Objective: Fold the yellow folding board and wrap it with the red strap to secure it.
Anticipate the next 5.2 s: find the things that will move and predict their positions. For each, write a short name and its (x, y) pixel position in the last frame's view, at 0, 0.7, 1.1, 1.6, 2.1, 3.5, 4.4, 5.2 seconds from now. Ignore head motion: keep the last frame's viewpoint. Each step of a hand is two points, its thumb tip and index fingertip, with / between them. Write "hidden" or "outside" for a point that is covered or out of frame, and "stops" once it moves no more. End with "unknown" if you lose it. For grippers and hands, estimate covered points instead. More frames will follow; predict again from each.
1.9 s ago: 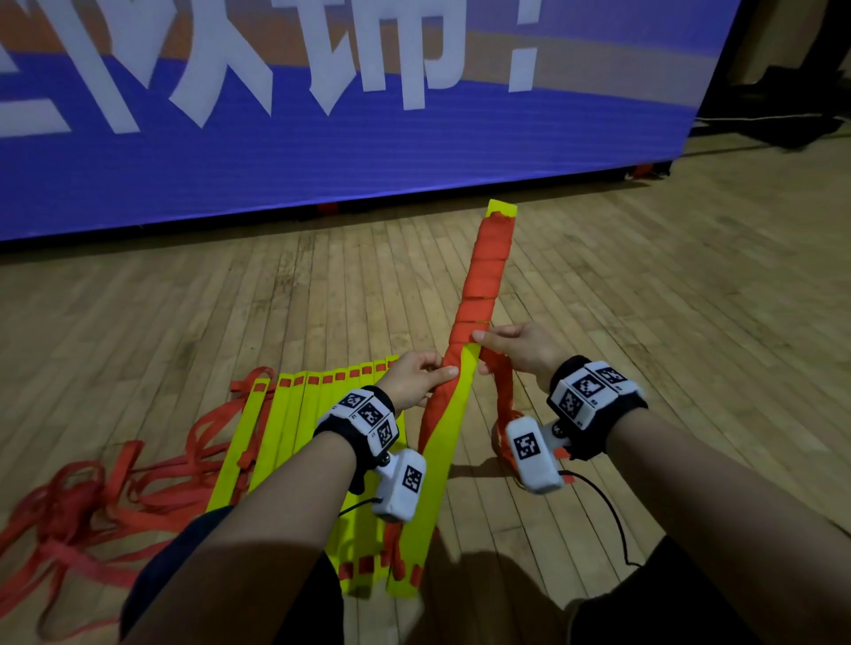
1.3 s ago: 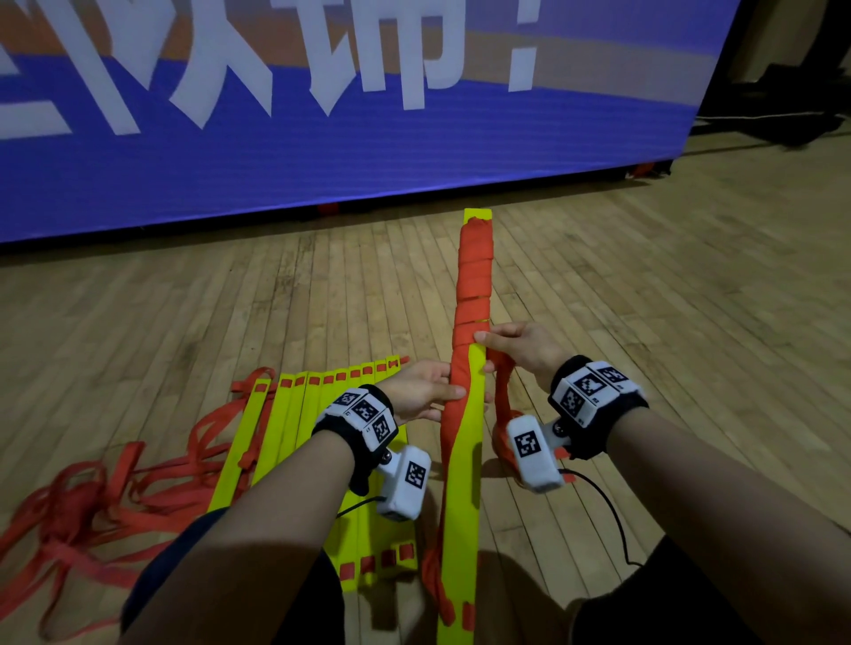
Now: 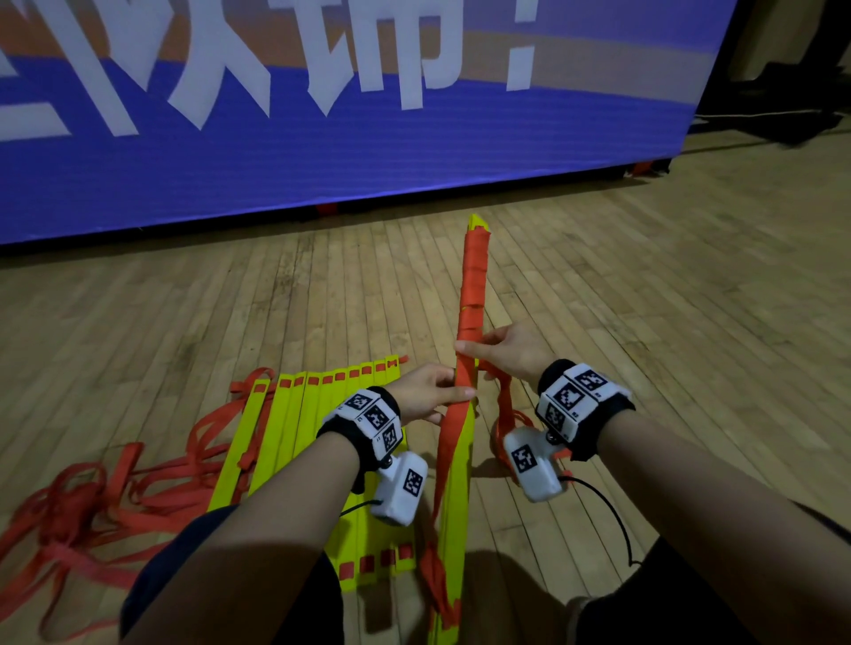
yellow slat bundle wrapped with red strap: (463, 396) (469, 385) (462, 382) (465, 378) (463, 362) (461, 362) (452, 355) (464, 358)
left hand: (474, 388)/(476, 394) (475, 387)/(467, 377) (474, 382)/(463, 368) (457, 380)/(459, 361) (457, 377)/(454, 367) (475, 372)/(459, 354) (453, 366)/(442, 349) (466, 372)/(463, 348)
right hand: (454, 341)/(469, 353) (462, 342)/(474, 356) (460, 341)/(476, 361) (473, 345)/(486, 356) (476, 345)/(489, 359) (457, 348)/(474, 360) (472, 346)/(474, 351) (456, 338)/(468, 350)

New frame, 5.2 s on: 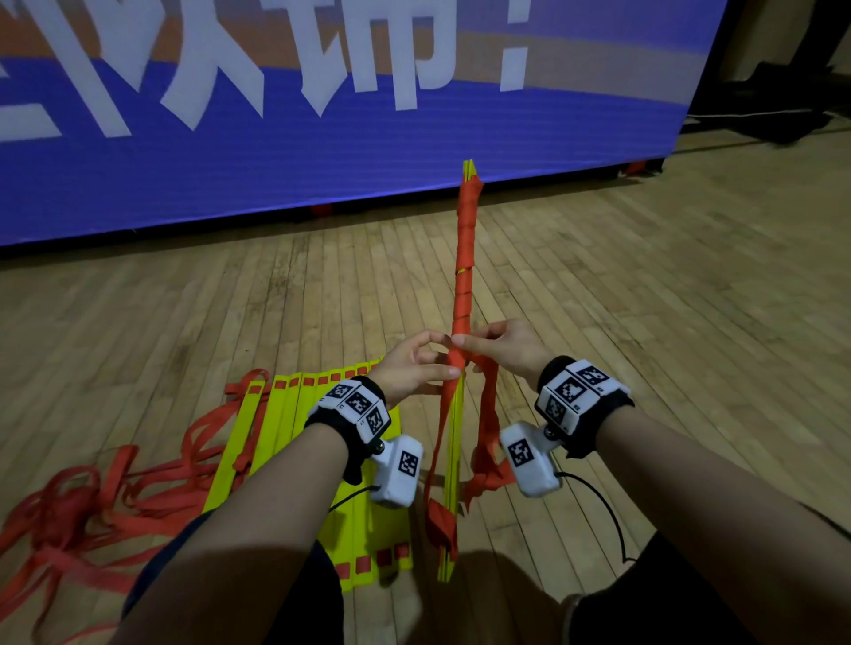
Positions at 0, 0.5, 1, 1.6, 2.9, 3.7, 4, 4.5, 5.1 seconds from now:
yellow slat bundle wrapped with red strap: (457, 356) (451, 343) (453, 347) (451, 341) (450, 351) (447, 344) (446, 348) (463, 352) (454, 336)
left hand: (460, 371)/(456, 347) (458, 369)/(452, 343) (457, 361)/(446, 338) (449, 370)/(437, 356) (460, 375)/(445, 348) (451, 364)/(438, 351) (451, 361)/(434, 350) (466, 370)/(455, 343) (463, 364)/(448, 339)
right hand: (449, 337)/(461, 349) (464, 330)/(466, 352) (455, 338)/(463, 345) (457, 342)/(469, 353) (446, 350)/(455, 360) (458, 342)/(465, 355) (462, 340)/(461, 329) stops

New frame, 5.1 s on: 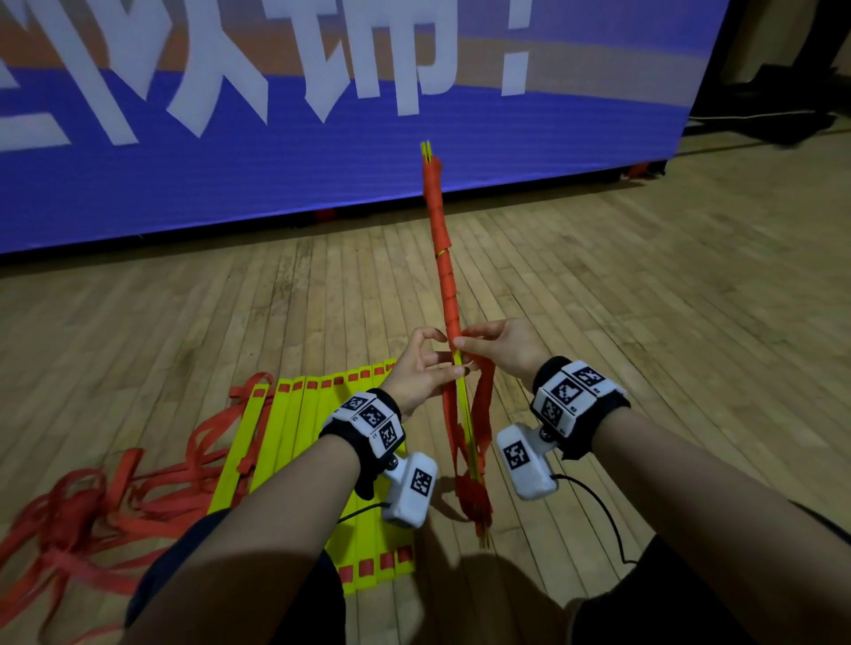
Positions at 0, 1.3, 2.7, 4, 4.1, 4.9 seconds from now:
right hand: (455, 341)/(461, 336) (462, 346)/(466, 351) (444, 349)/(455, 358) (447, 341)/(462, 356) (451, 341)/(464, 357) (466, 335)/(462, 363)

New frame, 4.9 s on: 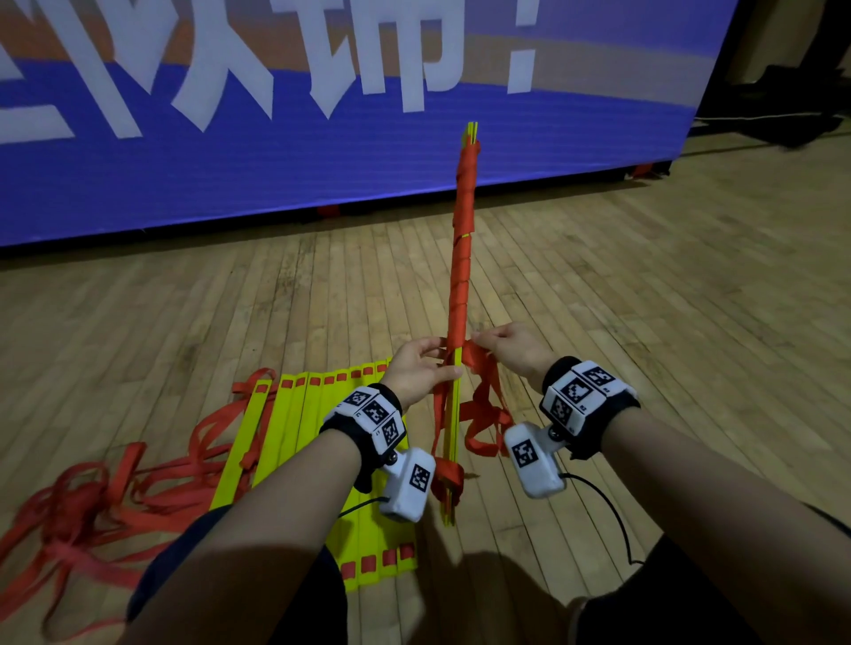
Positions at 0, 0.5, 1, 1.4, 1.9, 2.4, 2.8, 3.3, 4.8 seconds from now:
yellow slat bundle wrapped with red strap: (457, 324) (459, 319) (460, 322) (463, 332) (457, 323) (469, 327) (474, 324) (463, 328) (441, 341)
left hand: (462, 366)/(453, 342) (465, 373)/(451, 343) (457, 362)/(453, 341) (458, 366)/(453, 336) (454, 365)/(446, 334) (464, 371)/(460, 330) (455, 362)/(465, 330) (459, 366)/(450, 330) (430, 341)/(435, 328)
right hand: (473, 333)/(469, 361) (455, 344)/(460, 356) (462, 345)/(463, 351) (468, 345)/(464, 349) (444, 351)/(468, 367) (460, 345)/(471, 359) (464, 342)/(473, 355) (462, 346)/(469, 354) (457, 366)/(459, 384)

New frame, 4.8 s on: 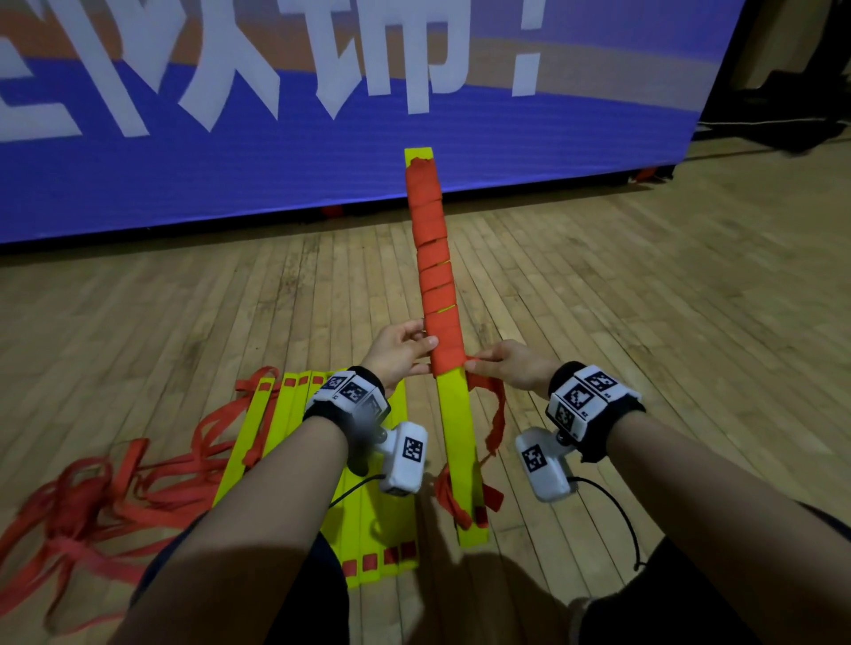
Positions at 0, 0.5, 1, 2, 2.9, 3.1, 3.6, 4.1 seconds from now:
left hand: (435, 340)/(440, 328) (433, 337)/(434, 328) (445, 338)/(436, 327) (443, 338)/(425, 322) (442, 333)/(427, 312) (446, 335)/(426, 321) (447, 338)/(448, 326) (449, 333)/(440, 324)
right hand: (462, 365)/(463, 383) (468, 368)/(475, 378) (464, 375)/(469, 381) (465, 372)/(467, 380) (450, 379)/(470, 384) stops

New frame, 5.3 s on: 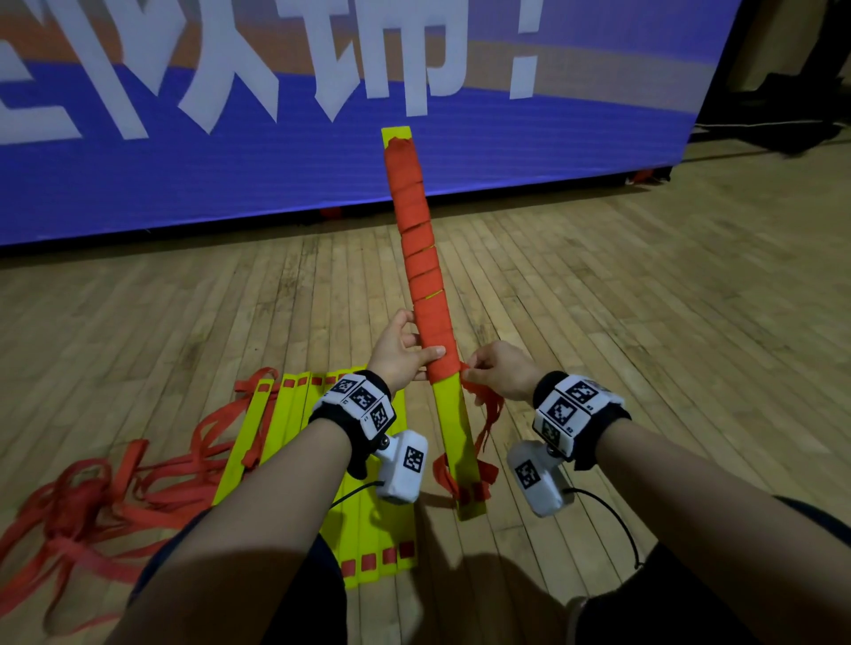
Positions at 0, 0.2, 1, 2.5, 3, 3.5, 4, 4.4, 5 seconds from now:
left hand: (444, 346)/(426, 324) (447, 347)/(427, 324) (452, 362)/(447, 331) (440, 346)/(426, 327) (449, 341)/(426, 331) (447, 360)/(447, 320) (449, 362)/(449, 335) (451, 358)/(443, 338) (448, 364)/(441, 336)
right hand: (462, 369)/(469, 381) (446, 384)/(465, 390) (445, 385)/(466, 389) (470, 365)/(469, 381) (438, 388)/(471, 388) (445, 378)/(472, 383) (442, 388)/(466, 391) (451, 364)/(460, 387) (455, 368)/(460, 381)

